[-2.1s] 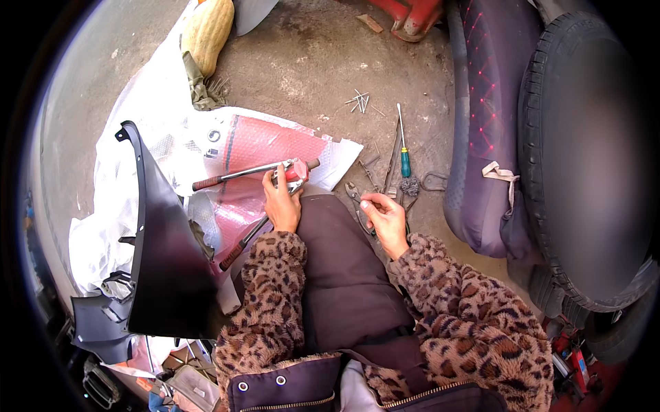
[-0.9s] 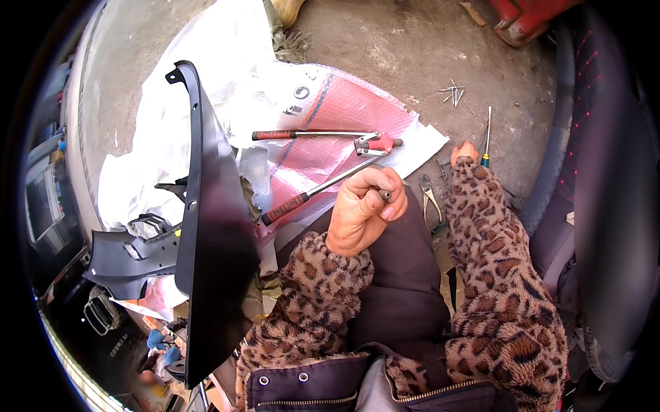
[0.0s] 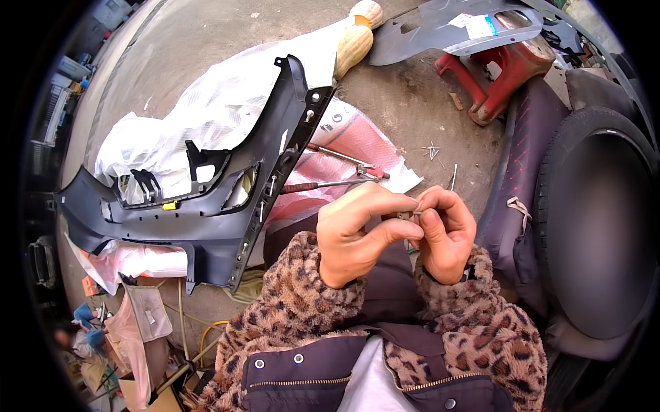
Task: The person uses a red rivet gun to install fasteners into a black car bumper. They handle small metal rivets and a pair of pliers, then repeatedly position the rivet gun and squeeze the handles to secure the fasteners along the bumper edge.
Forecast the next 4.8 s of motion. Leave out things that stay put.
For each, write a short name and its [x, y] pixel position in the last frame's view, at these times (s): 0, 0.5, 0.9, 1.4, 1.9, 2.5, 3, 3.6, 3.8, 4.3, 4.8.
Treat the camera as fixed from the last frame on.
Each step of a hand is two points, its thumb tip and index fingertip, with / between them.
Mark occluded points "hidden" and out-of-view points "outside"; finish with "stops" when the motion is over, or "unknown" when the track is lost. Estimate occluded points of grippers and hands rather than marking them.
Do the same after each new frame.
small metal rivet gun nosepiece: [405, 215] [413, 271] [405, 239] [350, 221] [366, 212] [366, 207] hidden hidden hidden hidden hidden
silver blind rivet: [417, 213] [415, 228] [413, 240] [353, 219] [373, 212] [378, 205] [389, 203] [383, 208] [383, 206] [382, 219] [413, 243]
green-handled pliers: hidden hidden hidden [423, 253] [427, 253] [422, 257] [464, 214] [507, 262] [429, 217] [402, 237] [465, 231]
left hand: [419, 234]/[409, 205] [421, 283]/[422, 261] [403, 249]/[404, 233] [342, 221]/[356, 220] [359, 212]/[365, 207] [356, 205]/[366, 201] [372, 196]/[389, 199] [358, 203]/[375, 206] [362, 200]/[379, 202] [364, 208]/[379, 209] [414, 252]/[413, 235]
right hand: [426, 213]/[419, 207] [440, 258]/[420, 247] [427, 235]/[418, 225] [408, 260]/[416, 260] [418, 252]/[434, 265] [408, 264]/[425, 269] [441, 241]/[466, 207] [468, 264]/[492, 238] [422, 251]/[436, 216] [407, 270]/[414, 232] [438, 249]/[444, 223]

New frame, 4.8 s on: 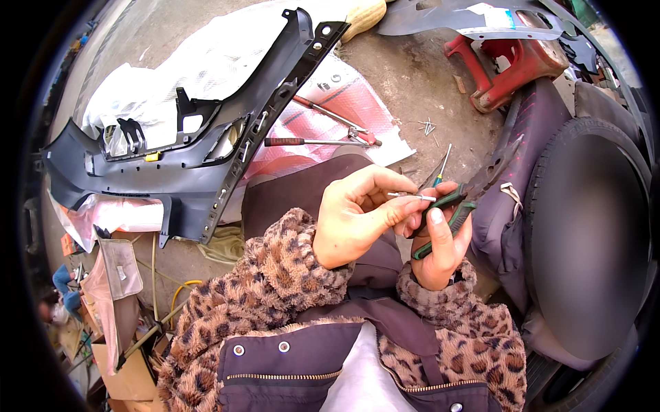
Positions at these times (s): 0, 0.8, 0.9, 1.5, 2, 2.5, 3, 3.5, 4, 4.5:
small metal rivet gun nosepiece: hidden hidden hidden [369, 169] [372, 171] [378, 177] [381, 177] [385, 178] [387, 179] [393, 173]
silver blind rivet: [412, 196] [408, 200] [404, 191] [380, 164] [383, 166] [393, 174] [498, 162] [428, 177] [416, 173] [423, 171]
green-handled pliers: [466, 196] [473, 187] [471, 186] [396, 210] [399, 209] [396, 214] [466, 205] [435, 212] [428, 208] [433, 208]
left hand: [414, 205]/[413, 188] [414, 208]/[416, 196] [403, 194]/[399, 182] [374, 176]/[365, 159] [369, 177]/[366, 164] [381, 184]/[377, 169] [296, 148]/[302, 185] [393, 173]/[372, 178] [394, 172]/[373, 176] [398, 168]/[380, 169]
right hand: [436, 210]/[444, 185] [431, 202]/[442, 176] [427, 205]/[439, 181] [393, 247]/[402, 206] [399, 244]/[405, 203] [391, 241]/[393, 216] [448, 209]/[457, 200] [422, 235]/[433, 207] stops

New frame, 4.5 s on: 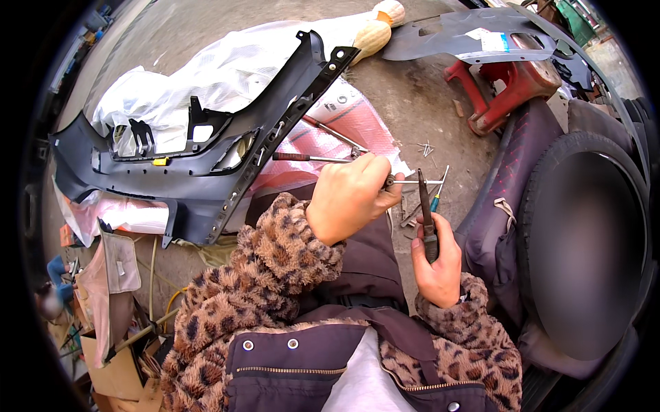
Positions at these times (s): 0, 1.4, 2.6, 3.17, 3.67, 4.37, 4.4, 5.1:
red long-handled rivet gun: [345, 151] [345, 151] [362, 139] [496, 98] [434, 356] [473, 252] [467, 246] [433, 209]
small metal rivet gun nosepiece: [390, 181] hidden hidden hidden [379, 204] [370, 234] [367, 233] [355, 217]
green-handled pliers: [427, 216] [404, 246] hidden hidden hidden hidden hidden hidden
left hand: [394, 177]/[378, 177] [343, 181]/[345, 171] [317, 187]/[314, 180] [377, 189]/[387, 176] [374, 217]/[381, 194] [357, 245]/[370, 223] [358, 243]/[371, 221] [340, 232]/[353, 217]
right hand: [417, 243]/[426, 215] [395, 255]/[396, 259] [361, 164]/[361, 168] [462, 139]/[479, 141] [400, 231]/[425, 218] [377, 245]/[397, 224] [377, 245]/[396, 223] [370, 240]/[382, 218]

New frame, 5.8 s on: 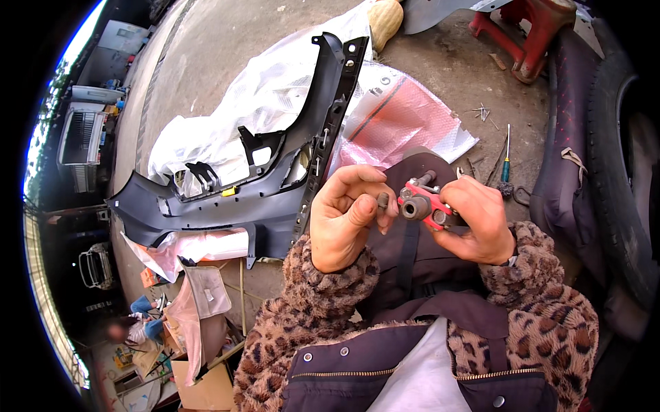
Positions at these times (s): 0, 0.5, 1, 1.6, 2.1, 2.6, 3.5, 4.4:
red long-handled rivet gun: [426, 202] [425, 205] [425, 206] [433, 202] [425, 202] [417, 201] [448, 174] [448, 177]
small metal rivet gun nosepiece: [383, 201] [404, 209] [406, 216] [412, 204] [409, 209] [389, 198] [419, 146] hidden
left hand: [364, 200]/[378, 172] [406, 220]/[402, 195] [417, 235]/[407, 203] [416, 219]/[413, 192] [412, 221]/[411, 196] [393, 207]/[387, 192] [423, 160]/[418, 127] [423, 158]/[423, 139]

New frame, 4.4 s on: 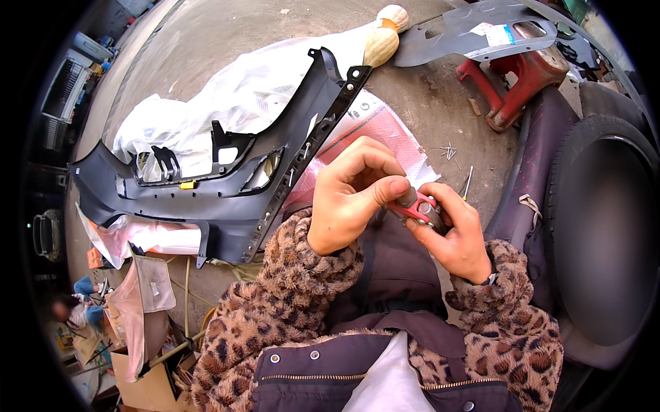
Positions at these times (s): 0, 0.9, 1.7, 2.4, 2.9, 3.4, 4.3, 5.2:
red long-handled rivet gun: [417, 207] [422, 211] [424, 217] [428, 210] [416, 200] [421, 204] [413, 214] [390, 246]
small metal rivet gun nosepiece: hidden [399, 188] [402, 189] [415, 187] [429, 182] [440, 177] [443, 136] [373, 167]
black car bumper: [223, 203] [223, 203] [223, 203] [223, 203] [223, 203] [223, 203] [223, 203] [225, 180]
left hand: [404, 187]/[406, 171] [404, 191]/[410, 149] [412, 199]/[413, 172] [416, 199]/[418, 176] [401, 183]/[406, 156] [396, 206]/[397, 207] [306, 264]/[315, 229] [355, 117]/[356, 104]
right hand: [411, 225]/[421, 195] [412, 229]/[421, 199] [415, 233]/[425, 202] [417, 227]/[425, 200] [409, 217]/[417, 186] [424, 218]/[442, 185] [412, 263]/[411, 266] [510, 349]/[511, 388]

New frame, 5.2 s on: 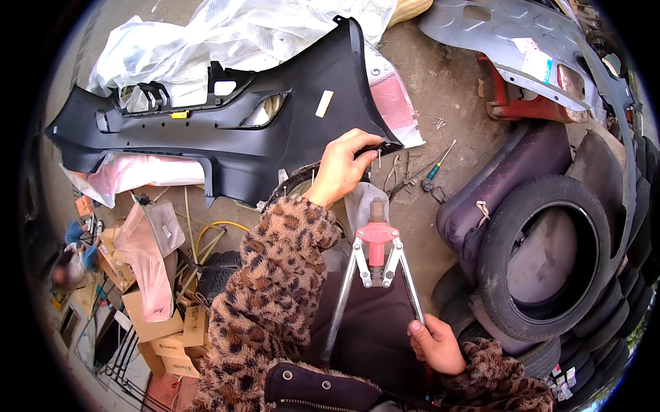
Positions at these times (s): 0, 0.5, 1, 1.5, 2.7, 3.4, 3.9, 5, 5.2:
red long-handled rivet gun: [376, 257] [406, 259] [398, 256] [403, 247] [404, 246] [409, 245] [406, 254] [397, 257] [389, 257]
small metal rivet gun nosepiece: [377, 199] [395, 205] [387, 203] [391, 194] [387, 194] [392, 195] [396, 201] stops
black car bumper: [232, 132] [235, 126] [234, 126] [238, 127] [247, 123] [252, 121] [256, 118] [266, 115] [264, 116]
left hand: [375, 158]/[379, 143] [374, 165]/[377, 156] [375, 165]/[380, 156] [375, 165]/[381, 156] [374, 164]/[381, 153] [375, 158]/[380, 149] [377, 160]/[383, 150] [381, 155]/[389, 144] [382, 155]/[391, 144]
right hand: [412, 325]/[410, 337] [461, 318]/[468, 333] [453, 315]/[463, 329] [463, 302]/[472, 316] [483, 281]/[489, 284] [492, 261]/[501, 259] [479, 283]/[487, 282] [452, 291]/[461, 299] [434, 307]/[439, 315]

